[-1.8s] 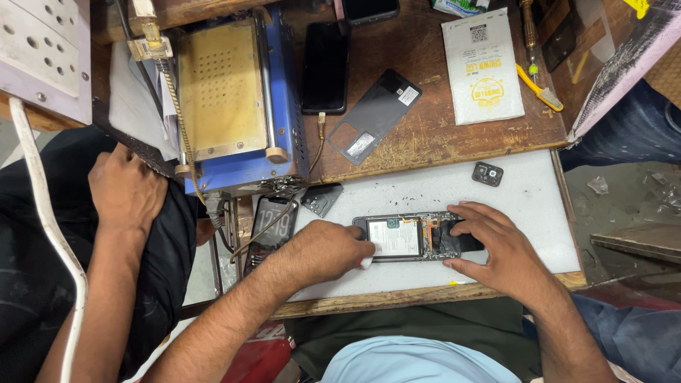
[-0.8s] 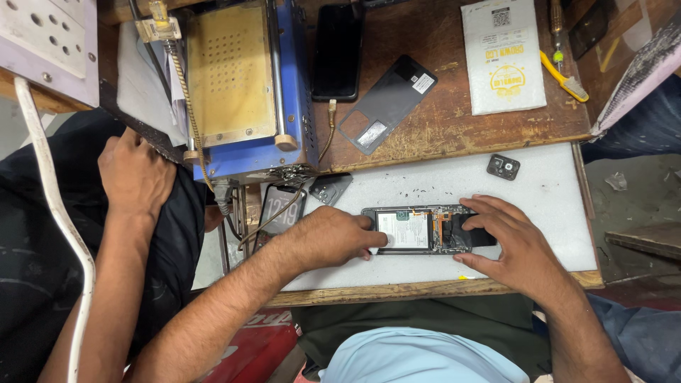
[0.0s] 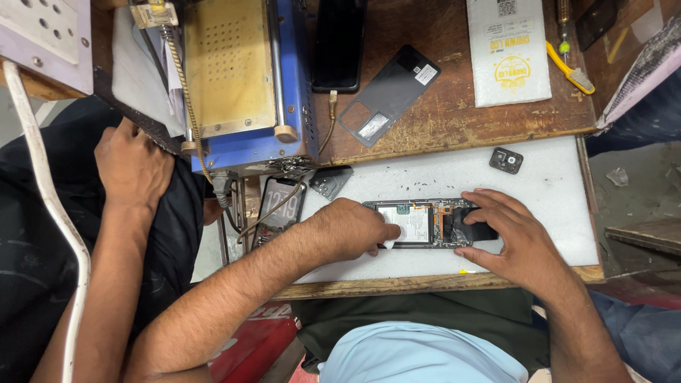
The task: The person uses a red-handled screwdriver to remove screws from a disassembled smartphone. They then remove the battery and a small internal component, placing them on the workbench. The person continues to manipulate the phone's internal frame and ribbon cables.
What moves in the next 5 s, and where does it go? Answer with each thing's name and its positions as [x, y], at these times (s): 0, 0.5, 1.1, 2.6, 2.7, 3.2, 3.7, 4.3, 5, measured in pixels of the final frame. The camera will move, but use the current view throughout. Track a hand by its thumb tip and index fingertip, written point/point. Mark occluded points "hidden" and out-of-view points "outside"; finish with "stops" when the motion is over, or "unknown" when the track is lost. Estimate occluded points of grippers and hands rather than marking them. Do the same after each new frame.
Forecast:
red-handled screwdriver: [384, 244] [383, 243] [373, 236] [320, 224] [341, 223] hidden hidden hidden [311, 225]
small dark grey speaker cover: [369, 206] [369, 206] [369, 206] [369, 206] [369, 206] [369, 206] [365, 207] [368, 211] [365, 222]
left hand: [377, 250]/[387, 238] [377, 257]/[383, 240] [381, 253]/[381, 225] [329, 226]/[319, 195] [362, 230]/[340, 197] [372, 240]/[369, 222] [377, 248]/[376, 231] [377, 254]/[380, 238] [313, 231]/[316, 211]
right hand: [460, 255]/[471, 223] [459, 255]/[469, 226] [461, 255]/[470, 227] [462, 254]/[470, 224] [460, 253]/[470, 224] [460, 255]/[469, 223] [458, 261]/[471, 232] [458, 264]/[470, 233] [450, 256]/[457, 219]

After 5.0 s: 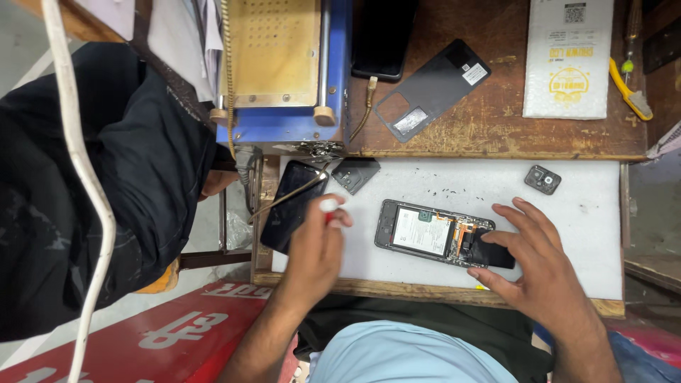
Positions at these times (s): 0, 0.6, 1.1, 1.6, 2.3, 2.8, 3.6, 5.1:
disassembled smartphone frame: [434, 234] [430, 227] [433, 227] [432, 229] [434, 235] [441, 232] [443, 228] [537, 198]
red-handled screwdriver: [329, 216] [350, 236] [357, 240] [360, 236] [343, 218] stops
white-labelled phone battery: [421, 231] [421, 231] [421, 231] [421, 231] [421, 231] [422, 229] [433, 228] [510, 221]
small dark grey speaker cover: [385, 223] [385, 223] [385, 223] [385, 223] [385, 223] [387, 207] hidden hidden
left hand: [333, 223]/[339, 203] [367, 239]/[343, 216] [376, 240]/[353, 223] [382, 240]/[359, 216] [392, 247]/[376, 229] [388, 235]/[384, 225] [410, 258]/[437, 202] [476, 265]/[494, 244]
right hand: [473, 272]/[488, 235] [385, 249]/[386, 221] [391, 249]/[395, 223] [394, 243]/[393, 218] [476, 275]/[492, 230] [475, 281]/[519, 231] [498, 251]/[511, 216] [613, 208]/[533, 150]

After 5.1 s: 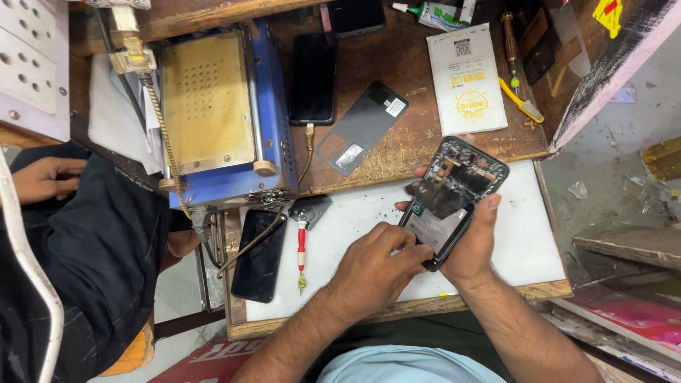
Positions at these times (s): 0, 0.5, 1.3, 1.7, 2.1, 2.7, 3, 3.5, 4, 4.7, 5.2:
disassembled smartphone frame: [451, 202] [435, 199] [477, 198] [454, 211] [485, 196] [466, 213] [453, 219] [437, 230] [430, 235] stops
white-labelled phone battery: [435, 227] hidden hidden hidden hidden [445, 235] [449, 242] [436, 249] [430, 254] [429, 241] [426, 244]
small dark grey speaker cover: hidden hidden [410, 228] [395, 223] [383, 220] [380, 209] stops
left hand: [420, 272]/[428, 250] [415, 256]/[422, 250] [434, 248]/[408, 232] [428, 243]/[405, 221] [379, 236]/[374, 212] [437, 274]/[444, 258] [431, 260]/[453, 232] [441, 226]/[443, 212] [436, 225]/[440, 215] [409, 270]/[417, 253] [404, 243]/[393, 235]
right hand: [503, 199]/[441, 161] [464, 199]/[421, 167] [523, 225]/[485, 160] [478, 255]/[448, 180] [535, 217]/[495, 157] [522, 190]/[462, 163] [498, 189]/[437, 180] [460, 200]/[418, 202] [459, 201]/[414, 207] [468, 195]/[411, 192] [470, 204]/[413, 193]

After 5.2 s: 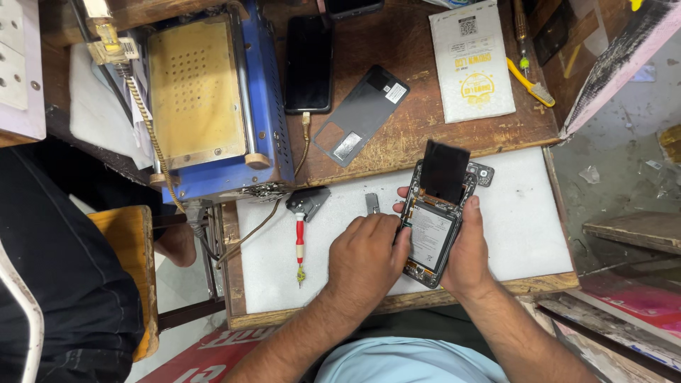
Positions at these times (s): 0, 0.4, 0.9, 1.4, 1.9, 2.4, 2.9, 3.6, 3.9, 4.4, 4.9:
white-labelled phone battery: [430, 236] [428, 243] [423, 243] [424, 239] [424, 235] [429, 230] [431, 232] [438, 243] [392, 259] [280, 232] [276, 247]
left hand: [408, 235]/[396, 227] [414, 215]/[410, 198] [404, 218]/[405, 198] [406, 213]/[410, 196] [410, 209]/[422, 210] [409, 229]/[401, 218] [411, 228]/[401, 215] [420, 250]/[417, 240] [385, 269]/[377, 252] [295, 247]/[292, 225] [425, 217]/[436, 206]
right hand: [477, 195]/[418, 183] [479, 200]/[422, 194] [469, 205]/[410, 198] [436, 249]/[413, 189] [472, 198]/[424, 180] [483, 196]/[431, 179] [484, 200]/[431, 185] [498, 205]/[437, 188] [500, 197]/[443, 180] [474, 194]/[421, 186] [460, 199]/[419, 196]

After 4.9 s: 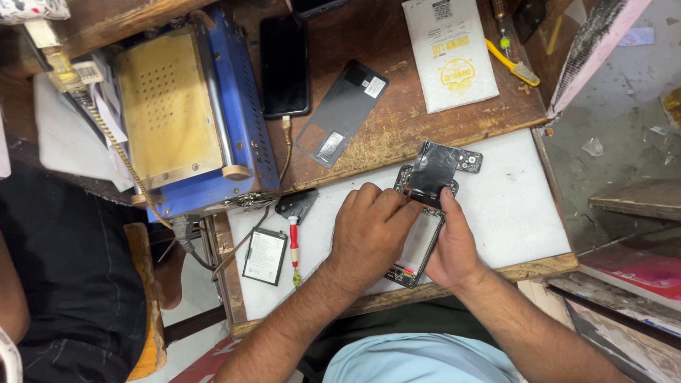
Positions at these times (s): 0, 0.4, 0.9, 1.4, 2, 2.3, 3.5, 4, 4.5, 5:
disassembled smartphone frame: [418, 227] [412, 229] [416, 223] [416, 225] [412, 223] [422, 218] [429, 213] [433, 212] [433, 208] [351, 218]
pink-backed phone display: hidden hidden hidden hidden hidden hidden [448, 141] [432, 148] [443, 148] [453, 147]
left hand: [409, 216]/[419, 203] [403, 219]/[413, 206] [391, 293]/[400, 279] [406, 287]/[411, 270] [405, 284]/[407, 269] [403, 275]/[396, 241] [413, 282]/[376, 254] [417, 285]/[398, 260] [413, 288]/[382, 261] [351, 296]/[296, 274]
right hand: [448, 192]/[407, 193] [440, 193]/[398, 195] [452, 185]/[399, 187] [459, 176]/[397, 177] [454, 173]/[393, 178] [471, 170]/[404, 166] [504, 173]/[443, 142] [490, 171]/[432, 146] [463, 177]/[422, 159] [447, 113]/[434, 99]

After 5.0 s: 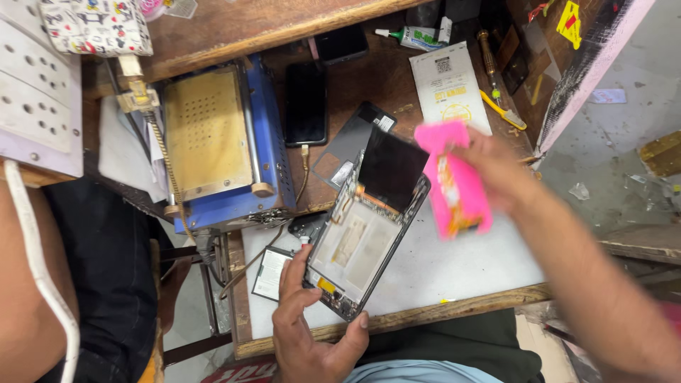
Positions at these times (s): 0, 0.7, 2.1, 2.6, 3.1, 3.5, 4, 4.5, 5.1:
disassembled smartphone frame: [364, 238] [402, 261] [419, 273] [412, 279] [403, 280] [405, 278] [403, 279] stops
pink-backed phone display: [454, 179] [453, 102] stops
left hand: [362, 313]/[313, 289] [377, 323]/[350, 284] [256, 279]/[247, 271] [265, 241]/[248, 240] [424, 270]/[424, 256] [438, 262]/[438, 249] [442, 260]/[437, 248] [436, 252]/[434, 249] [439, 256]/[438, 253]
right hand: [448, 147]/[436, 135] [460, 179]/[440, 163] [450, 265]/[443, 241] [439, 267]/[432, 244] [434, 277]/[426, 250] stops

